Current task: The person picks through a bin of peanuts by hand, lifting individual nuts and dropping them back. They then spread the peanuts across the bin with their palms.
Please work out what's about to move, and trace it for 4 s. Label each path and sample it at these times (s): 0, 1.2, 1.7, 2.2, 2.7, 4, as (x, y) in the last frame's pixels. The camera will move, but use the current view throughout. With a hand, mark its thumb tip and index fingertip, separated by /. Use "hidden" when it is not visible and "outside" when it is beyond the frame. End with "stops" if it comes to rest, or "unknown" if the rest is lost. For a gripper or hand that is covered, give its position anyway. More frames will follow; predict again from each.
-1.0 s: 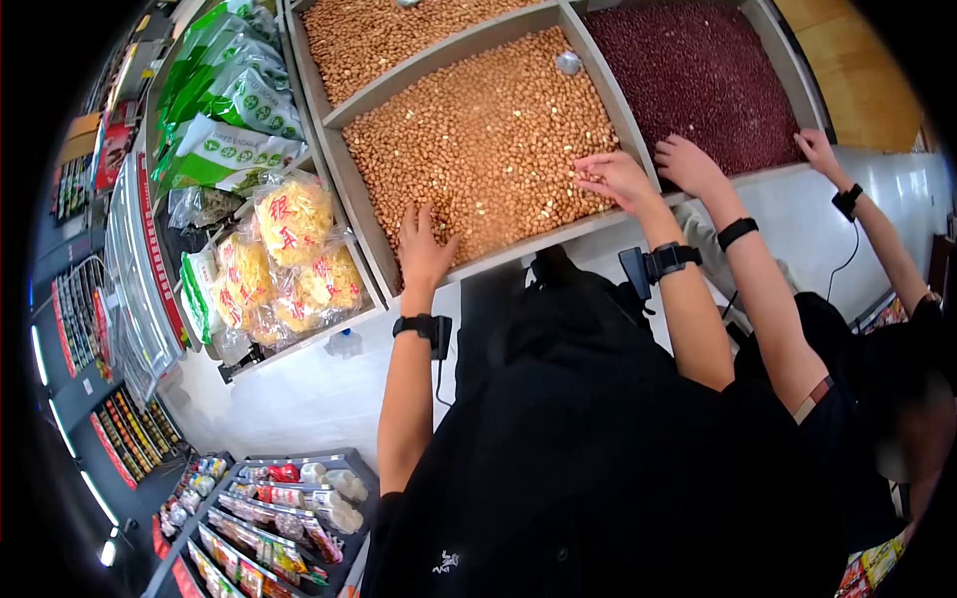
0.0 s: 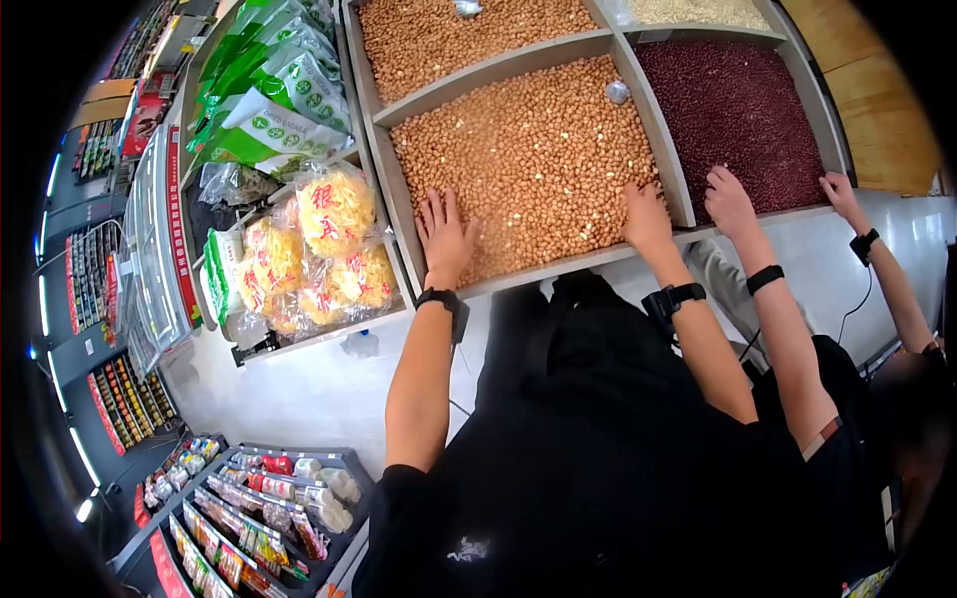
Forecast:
small handful of pale peanuts: hidden hidden (558, 176) (559, 190) (531, 180) (594, 198)
left hand: (476, 215)/(448, 183) (519, 188)/(491, 152) (478, 235)/(476, 196) (499, 251)/(496, 235) (494, 250)/(490, 245) (466, 179)/(467, 173)
right hand: (636, 213)/(631, 187) (590, 158)/(584, 131) (554, 178)/(552, 172) (560, 188)/(560, 185) (535, 177)/(526, 171) (585, 200)/(588, 200)

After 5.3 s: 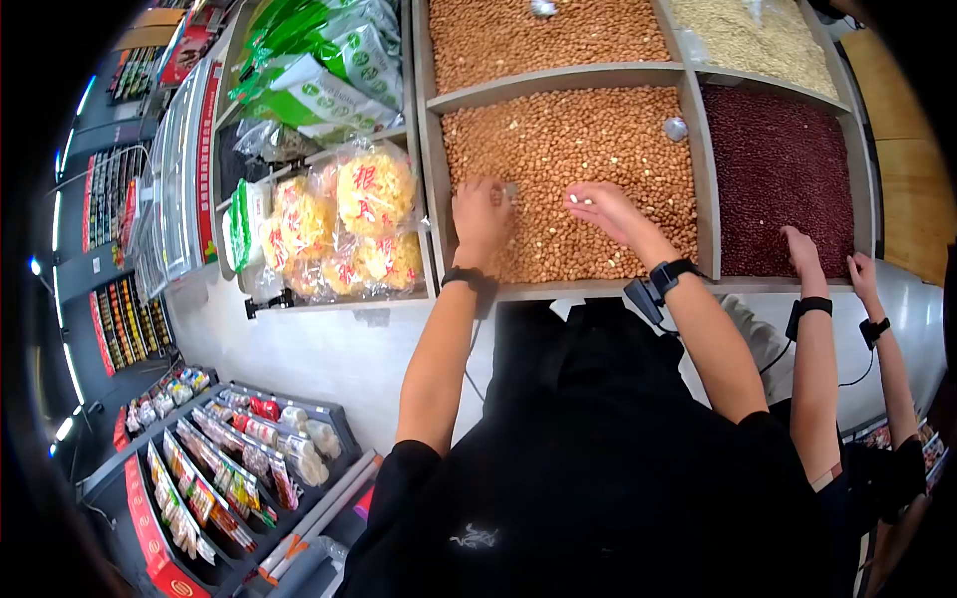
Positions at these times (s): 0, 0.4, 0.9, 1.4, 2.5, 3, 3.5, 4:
small handful of pale peanuts: (580, 199) (534, 172) hidden hidden hidden hidden hidden hidden
left hand: (503, 194)/(501, 187) (498, 188)/(485, 177) (535, 193)/(506, 151) (509, 143)/(491, 110) (542, 195)/(545, 156) (579, 153)/(553, 117) (597, 200)/(610, 164) (613, 196)/(618, 157)
right hand: (574, 185)/(567, 188) (540, 158)/(531, 157) (587, 155)/(615, 123) (491, 229)/(480, 196) (584, 153)/(611, 119) (578, 206)/(592, 168) (631, 230)/(658, 221) (642, 228)/(659, 233)

